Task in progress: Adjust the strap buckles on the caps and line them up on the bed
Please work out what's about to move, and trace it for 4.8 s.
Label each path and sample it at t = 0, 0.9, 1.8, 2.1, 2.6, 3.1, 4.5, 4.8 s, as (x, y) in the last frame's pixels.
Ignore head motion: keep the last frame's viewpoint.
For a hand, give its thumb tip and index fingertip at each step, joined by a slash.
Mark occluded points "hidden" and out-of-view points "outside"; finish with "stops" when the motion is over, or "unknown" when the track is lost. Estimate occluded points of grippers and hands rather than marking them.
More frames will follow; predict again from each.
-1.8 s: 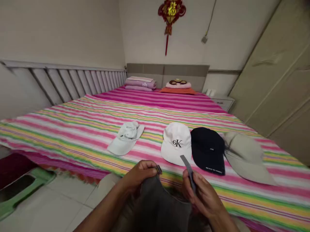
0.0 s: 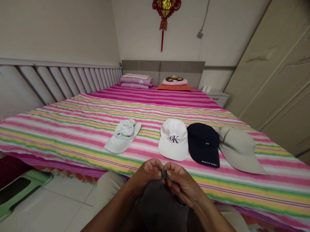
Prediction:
left hand: (163, 174)/(162, 170) (164, 177)/(163, 174) (164, 180)/(165, 180) (165, 180)/(165, 178) (166, 184)/(169, 180) (165, 183)/(166, 182) (164, 187)/(164, 186) (164, 185)/(165, 184)
right hand: (166, 170)/(166, 173) (165, 170)/(166, 173) (166, 169)/(167, 173) (168, 167)/(170, 170) (169, 168)/(170, 171) (171, 178)/(171, 179) (168, 187)/(171, 186) (167, 172)/(168, 174)

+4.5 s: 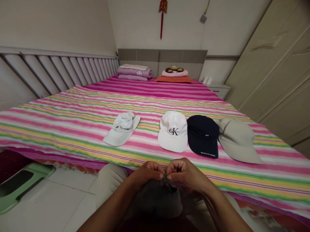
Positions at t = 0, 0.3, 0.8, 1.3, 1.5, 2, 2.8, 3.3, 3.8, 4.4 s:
gray baseball cap with white lettering: (161, 199) (161, 199) (160, 194) (161, 194) (161, 194) (159, 192) (161, 196) (162, 188) (158, 167) (153, 157)
left hand: (164, 177)/(164, 177) (163, 176)/(164, 175) (160, 170)/(162, 169) (160, 167)/(159, 167) (161, 171)/(159, 170) (153, 172)/(152, 171) (157, 166)/(159, 170) (138, 155)/(146, 160) unknown
right hand: (167, 177)/(170, 177) (166, 163)/(167, 165) (160, 174)/(159, 172) (163, 171)/(163, 173) (162, 172)/(161, 172) (164, 168)/(161, 166) (169, 166)/(171, 180) (179, 159)/(168, 160) (178, 140)/(163, 146) (166, 140)/(156, 145)

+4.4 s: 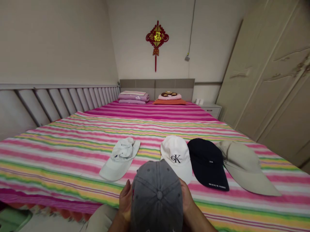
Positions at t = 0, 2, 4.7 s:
gray baseball cap with white lettering: (157, 197) (149, 159) (153, 159)
pale mint cap with brass buckle: (121, 158) (121, 158) outside
left hand: (133, 180)/(141, 179) (138, 141)/(139, 140) (170, 205)/(174, 201)
right hand: (169, 172)/(160, 180) (160, 182)/(158, 175) unknown

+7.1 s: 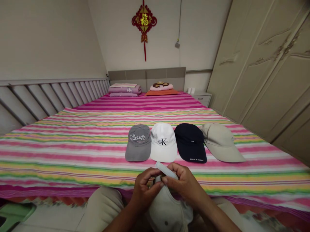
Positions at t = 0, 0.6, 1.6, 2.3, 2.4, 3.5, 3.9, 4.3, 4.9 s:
pale mint cap with brass buckle: (167, 206) (165, 206) (164, 211) (164, 212) (163, 212) (162, 209) (157, 204) (157, 206) (161, 212)
left hand: (162, 182)/(162, 174) (154, 172)/(154, 168) (156, 180)/(155, 173) (157, 183)/(157, 177) (156, 183)/(156, 177) (156, 181)/(155, 175) (146, 168)/(146, 161) (150, 167)/(151, 161) (156, 174)/(157, 169)
right hand: (162, 177)/(167, 176) (169, 167)/(173, 178) (161, 174)/(167, 183) (159, 177)/(162, 184) (159, 176)/(162, 183) (158, 174)/(162, 182) (170, 190)/(162, 187) (178, 196)/(169, 193) (166, 172)/(168, 181)

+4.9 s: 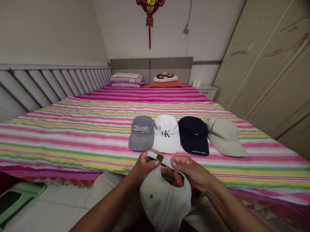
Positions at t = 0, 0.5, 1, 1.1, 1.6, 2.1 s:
pale mint cap with brass buckle: (165, 197) (165, 198) (164, 201) (164, 202) (161, 201) (161, 187)
left hand: (160, 163)/(161, 158) (160, 165)/(164, 159) (161, 160)/(163, 167) (162, 167)/(163, 170) (157, 164)/(156, 166) (145, 150)/(153, 153)
right hand: (171, 161)/(172, 170) (168, 162)/(171, 173) (168, 169)/(171, 177) (168, 169)/(172, 178) (174, 163)/(170, 172) (180, 160)/(170, 154)

